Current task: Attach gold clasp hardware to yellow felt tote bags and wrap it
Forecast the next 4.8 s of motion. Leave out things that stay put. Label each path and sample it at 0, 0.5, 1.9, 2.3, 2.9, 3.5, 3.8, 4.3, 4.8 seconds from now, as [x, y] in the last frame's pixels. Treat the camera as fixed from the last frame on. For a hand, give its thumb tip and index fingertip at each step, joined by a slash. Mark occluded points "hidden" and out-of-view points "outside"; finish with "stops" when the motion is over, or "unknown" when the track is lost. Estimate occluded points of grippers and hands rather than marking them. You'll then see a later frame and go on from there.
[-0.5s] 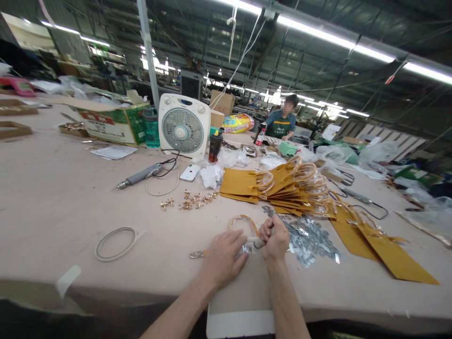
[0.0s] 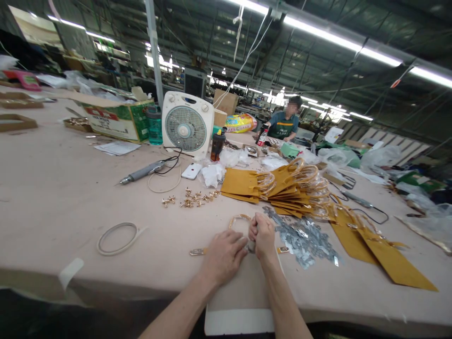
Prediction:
grey cylindrical pressing tool: [254, 241] [267, 239] [253, 250] [252, 245] [250, 239] [250, 242] [258, 239] [272, 254] [268, 252]
left hand: [247, 251]/[251, 244] [250, 261]/[251, 242] [248, 260]/[249, 250] [249, 260]/[250, 246] [250, 264]/[248, 245] [250, 262]/[247, 247] [252, 263]/[248, 247] [250, 266]/[248, 240] [223, 252]/[230, 232]
right hand: [256, 212]/[255, 226] [276, 220]/[271, 235] [253, 235]/[249, 250] unknown

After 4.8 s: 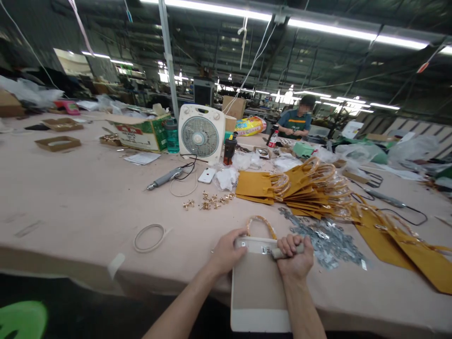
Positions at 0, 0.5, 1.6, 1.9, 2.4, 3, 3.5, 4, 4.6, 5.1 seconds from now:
grey cylindrical pressing tool: [287, 251] [286, 253] [249, 253] [247, 239] [248, 240] [244, 236] [250, 239] [248, 241] [271, 251] [356, 276]
bag panel with handle and gold clasps: [268, 284] [269, 286] [272, 284] [272, 282] [271, 284] [271, 284] [271, 285] [272, 286] [276, 278] [275, 276]
left hand: [243, 251]/[248, 232] [239, 252]/[249, 236] [240, 247]/[247, 242] [238, 249]/[245, 248] [251, 263]/[244, 242] [252, 265]/[244, 242] [252, 267]/[246, 244] [251, 263]/[244, 246] [251, 256]/[250, 240] [252, 252]/[247, 237]
right hand: [307, 236]/[298, 247] [307, 237]/[298, 247] [250, 244]/[244, 258] [243, 226]/[242, 241] [257, 217]/[252, 230] [250, 210]/[246, 222] [260, 215]/[256, 226] [249, 222]/[247, 239] [263, 240]/[258, 255] [352, 244]/[342, 253]

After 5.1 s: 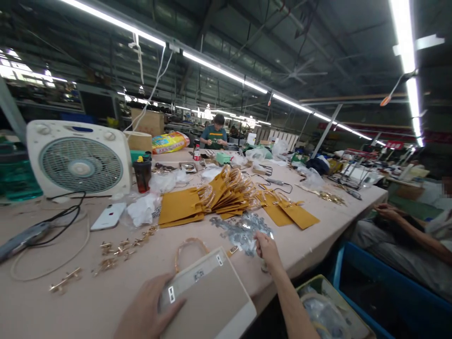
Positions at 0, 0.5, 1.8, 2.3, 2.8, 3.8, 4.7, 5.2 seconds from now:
grey cylindrical pressing tool: [263, 254] [261, 243] hidden hidden hidden [260, 248] stops
bag panel with handle and gold clasps: [208, 303] [205, 304] [206, 316] stops
strip of beige tape: outside outside outside outside outside [191, 324] stops
right hand: [256, 231]/[255, 240] [254, 227]/[253, 225] unknown

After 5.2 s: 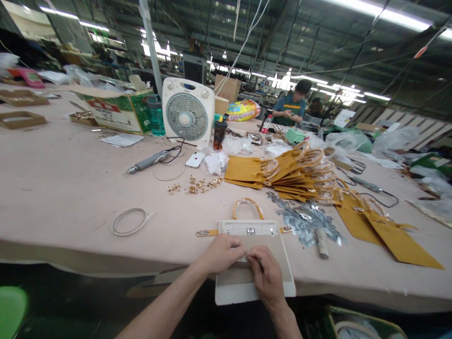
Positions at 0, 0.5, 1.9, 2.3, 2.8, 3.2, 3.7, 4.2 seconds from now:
left hand: [243, 252]/[239, 259] [242, 248]/[239, 257] [244, 248]/[238, 256] [245, 248]/[242, 259] [244, 255]/[248, 233] [234, 261]/[244, 227] [239, 261]/[248, 243] [240, 257]/[240, 263]
right hand: [252, 257]/[247, 259] [258, 288]/[253, 291] [272, 227]/[272, 231] [269, 227]/[267, 217] [275, 222]/[273, 218] [254, 252]/[250, 241] [243, 256]/[237, 256] [244, 256]/[240, 257]

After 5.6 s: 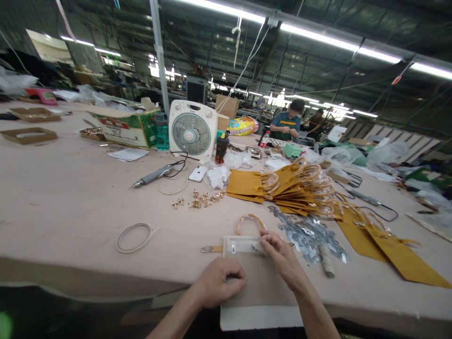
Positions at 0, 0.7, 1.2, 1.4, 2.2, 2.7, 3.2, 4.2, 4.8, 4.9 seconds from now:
strip of beige tape: [233, 280] [234, 283] [234, 281] [238, 282] [240, 274] [233, 260] [241, 261] [236, 274] [236, 269] [237, 269]
left hand: [243, 285]/[246, 289] [242, 293]/[247, 293] [242, 285]/[245, 288] [243, 283]/[245, 286] [244, 278]/[247, 275] [237, 265]/[240, 254] [238, 269]/[244, 248] [235, 268]/[243, 255] [236, 263]/[236, 272] [238, 264]/[237, 272]
right hand: [263, 239]/[262, 247] [235, 238]/[236, 246] [234, 239]/[234, 246] [233, 240]/[233, 246] [235, 235]/[233, 236] [259, 251]/[254, 246] [256, 253]/[252, 250] [241, 268]/[236, 270] [243, 266]/[238, 268] [244, 266]/[240, 270]

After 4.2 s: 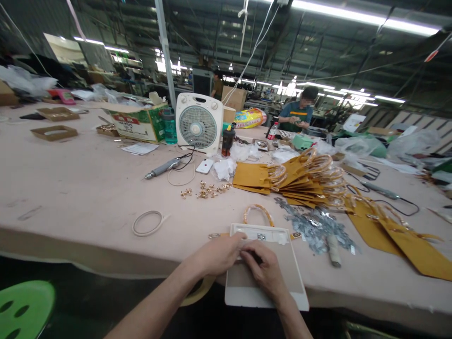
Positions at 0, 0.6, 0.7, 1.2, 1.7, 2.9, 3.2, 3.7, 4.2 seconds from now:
strip of beige tape: [239, 257] [240, 253] [240, 253] [239, 252] [234, 245] [240, 254] stops
left hand: [239, 252]/[246, 242] [240, 248]/[240, 256] [241, 249]/[241, 256] [243, 247]/[241, 252] [240, 242]/[238, 247] [241, 254]/[244, 259] stops
right hand: [244, 252]/[240, 254] [246, 250]/[241, 252] [247, 250]/[243, 254] [248, 250]/[245, 252] [257, 261]/[255, 262] [261, 229]/[263, 236] [260, 229]/[263, 236] [260, 232]/[259, 233] [260, 230]/[257, 223]

